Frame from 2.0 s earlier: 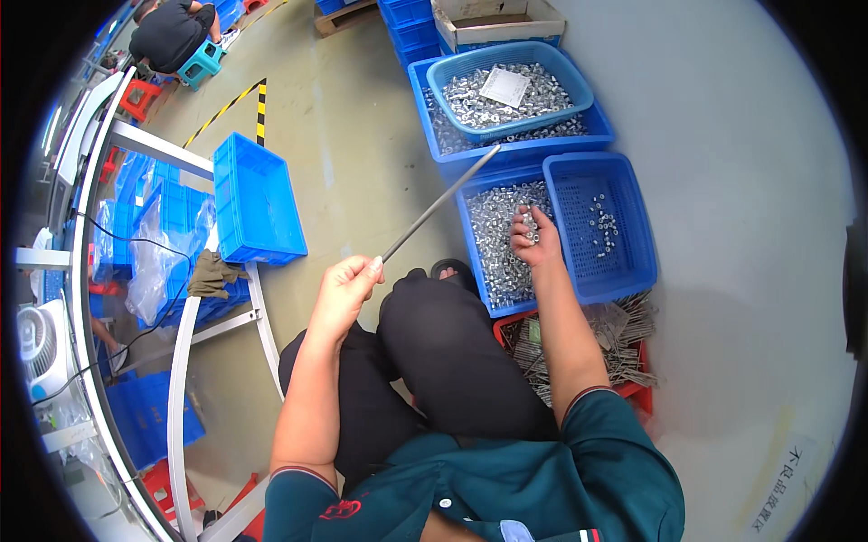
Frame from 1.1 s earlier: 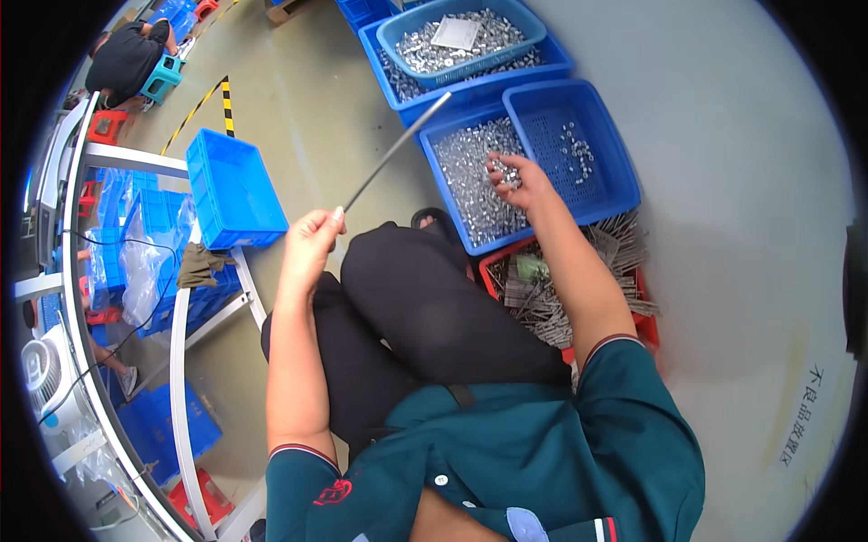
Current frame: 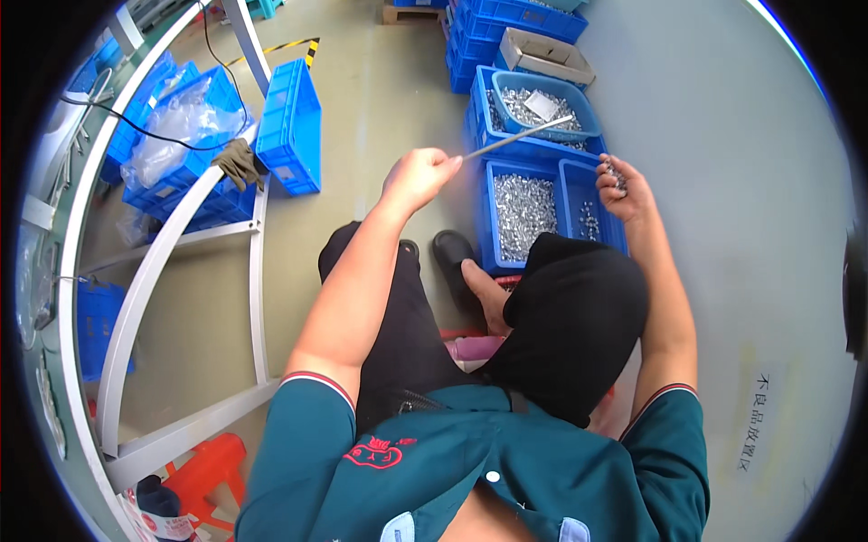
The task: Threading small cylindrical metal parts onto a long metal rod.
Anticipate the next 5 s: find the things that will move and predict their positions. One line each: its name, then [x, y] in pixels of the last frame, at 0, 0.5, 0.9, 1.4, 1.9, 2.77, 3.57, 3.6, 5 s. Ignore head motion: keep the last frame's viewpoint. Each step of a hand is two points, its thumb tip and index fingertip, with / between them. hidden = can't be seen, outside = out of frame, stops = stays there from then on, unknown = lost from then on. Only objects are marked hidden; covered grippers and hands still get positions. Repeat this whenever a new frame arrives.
long metal rod: [513, 138] [549, 158] [521, 166] [504, 197] [499, 222] [534, 207] [558, 200] [557, 198] [544, 207]
handful of small cylindrical metal parts: [616, 178] [642, 178] [609, 179] [564, 184] [566, 203] [555, 207] [595, 183] [595, 181] [560, 206]
left hand: [458, 164]/[447, 175] [494, 172]/[482, 178] [464, 183]/[449, 195] [458, 221]/[455, 233] [456, 235]/[453, 241] [494, 238]/[493, 253] [430, 374]/[415, 380] [425, 378]/[411, 384] [511, 238]/[514, 250]
right hand: [611, 157]/[603, 158] [638, 155]/[628, 158] [603, 158]/[595, 160] [563, 167]/[554, 167] [557, 191]/[553, 191] [548, 189]/[539, 192] [595, 161]/[588, 166] [595, 158]/[588, 163] [557, 187]/[550, 194]

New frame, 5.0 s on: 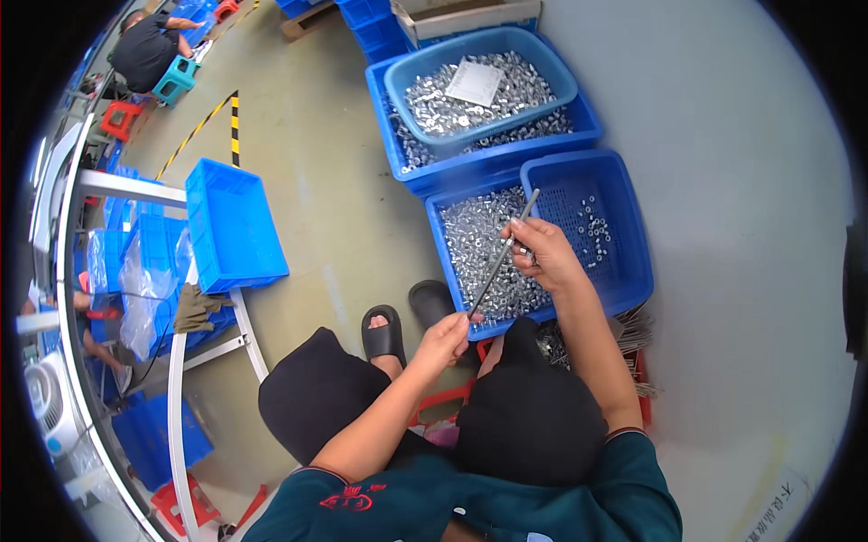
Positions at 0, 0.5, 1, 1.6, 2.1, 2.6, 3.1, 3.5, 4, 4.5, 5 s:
long metal rod: [503, 255] [469, 238] [471, 283] [457, 282] [457, 276] [459, 285] [458, 261] [456, 279] [454, 285] [457, 270] [455, 282]
handful of small cylindrical metal parts: [525, 252] [513, 264] [517, 260] [506, 265] [510, 255] [513, 253] [498, 269] [509, 252] [511, 252] [482, 278] [508, 251]
left hand: [465, 316]/[478, 320] [436, 302]/[440, 320] [427, 334]/[425, 350] [412, 325]/[406, 339] [418, 325]/[414, 344] [414, 333]/[410, 349] [418, 317]/[418, 337] [415, 332]/[412, 350] [411, 333]/[406, 348] [419, 322]/[417, 341] [415, 331]/[413, 350]
right hand: [514, 223]/[507, 235] [510, 240]/[490, 245] [517, 232]/[503, 235] [485, 248]/[476, 250] [505, 236]/[493, 235] [501, 225]/[491, 233] [490, 250]/[476, 251] [507, 227]/[495, 235] [496, 223]/[487, 235] [468, 257]/[459, 263] [505, 231]/[492, 230]

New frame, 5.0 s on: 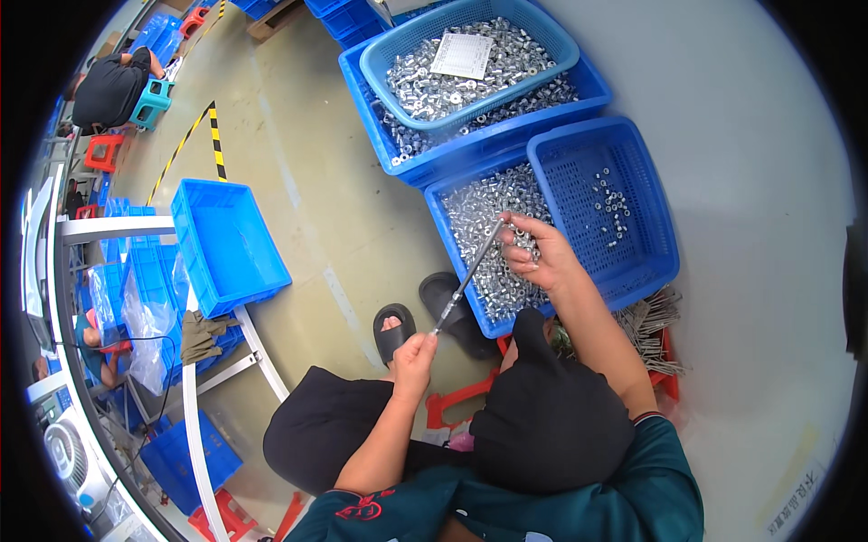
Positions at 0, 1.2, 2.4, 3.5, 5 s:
long metal rod: [468, 278] [477, 274] [472, 278] [466, 259] [461, 259]
handful of small cylindrical metal parts: [523, 243] [523, 239] [522, 242] [519, 250] [506, 272]
right hand: [518, 220]/[503, 221] [507, 210]/[499, 214] [516, 214]/[500, 212] [509, 232]/[496, 228] [491, 246]/[477, 255]

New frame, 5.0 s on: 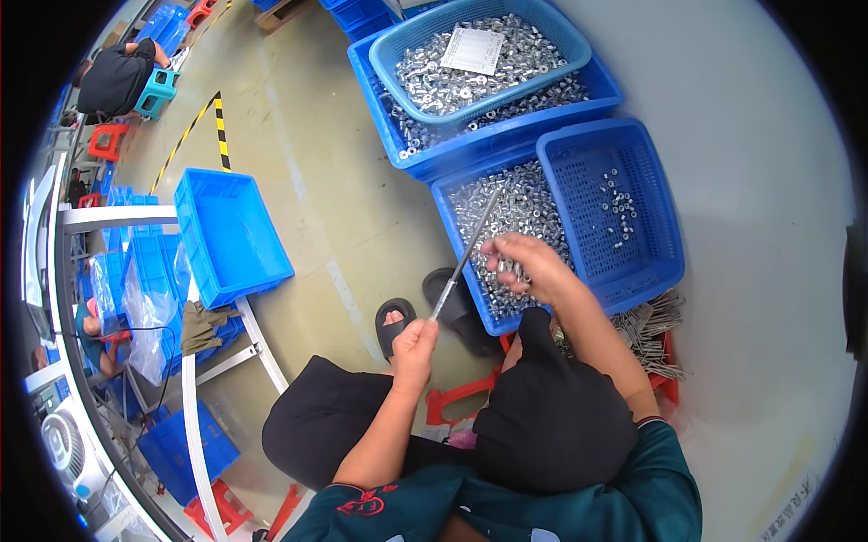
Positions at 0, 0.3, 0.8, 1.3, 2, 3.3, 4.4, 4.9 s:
long metal rod: [467, 255] [472, 270] [470, 273] [478, 276] stops
handful of small cylindrical metal parts: [513, 270] [530, 241] [529, 237] [534, 239] [534, 240] [541, 231] [538, 237] [541, 240]
right hand: [498, 243]/[484, 252] [524, 214]/[513, 220] [523, 212]/[511, 219] [523, 209]/[513, 217] [511, 227]/[507, 229] [535, 204]/[519, 207] [526, 201]/[514, 211] [523, 207]/[511, 220]

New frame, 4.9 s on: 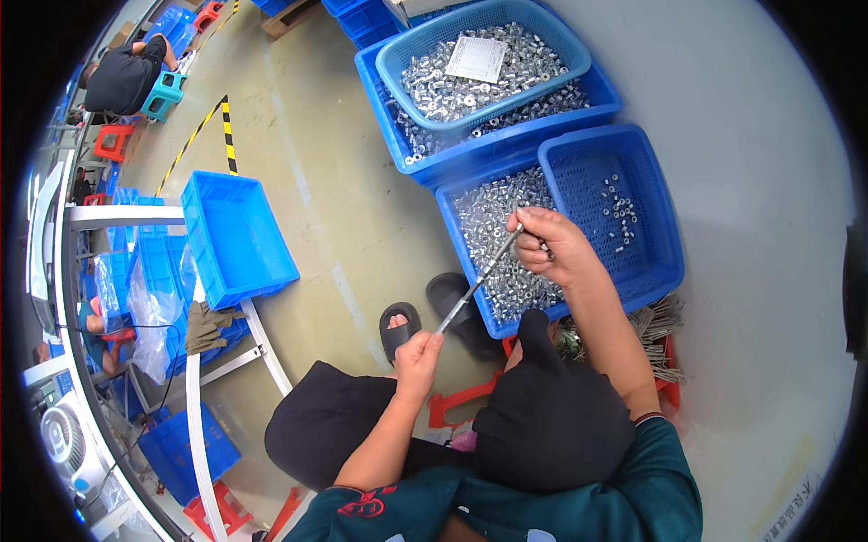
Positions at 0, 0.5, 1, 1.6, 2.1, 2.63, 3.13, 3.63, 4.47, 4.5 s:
long metal rod: [479, 280] [471, 259] [477, 275] [484, 275] [480, 266] [477, 275] [480, 276] [483, 277] stops
handful of small cylindrical metal parts: [541, 245] [516, 262] [534, 242] [532, 243] [516, 271] [538, 241] stops
left hand: [437, 335]/[432, 352] [436, 325]/[437, 343] [436, 333]/[431, 351] [440, 333]/[431, 353] [442, 328]/[439, 346] [437, 335]/[432, 354] [439, 335]/[432, 354] [447, 337]/[443, 357] [452, 333]/[450, 354] [451, 334]/[449, 354]
right hand: [523, 213]/[512, 225] [511, 241]/[501, 247] [532, 210]/[517, 219] [532, 207]/[510, 214] [497, 242]/[481, 247] [527, 216]/[517, 209] [527, 212]/[519, 204] [526, 213]/[524, 207] [529, 210]/[517, 205] [529, 210]/[517, 205]

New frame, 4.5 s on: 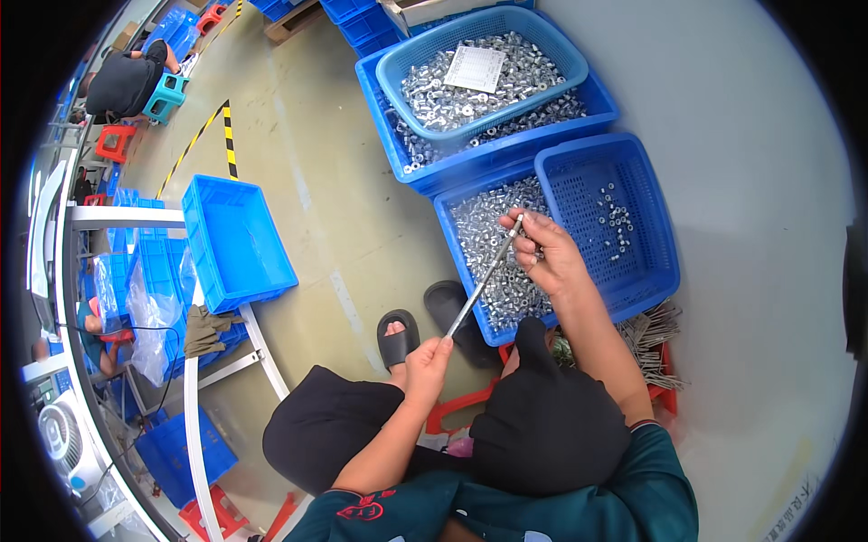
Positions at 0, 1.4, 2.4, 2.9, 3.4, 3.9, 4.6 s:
long metal rod: [484, 280] [484, 285] [478, 286] [468, 271] [479, 282] stops
left hand: [448, 340]/[447, 360] [442, 344]/[436, 364] [430, 339]/[424, 355] stops
right hand: [526, 218]/[514, 213] [535, 211]/[526, 220] [518, 224]/[521, 229] [511, 240]/[500, 243] [533, 220]/[521, 226] [538, 218]/[523, 220] [521, 226]/[515, 229]

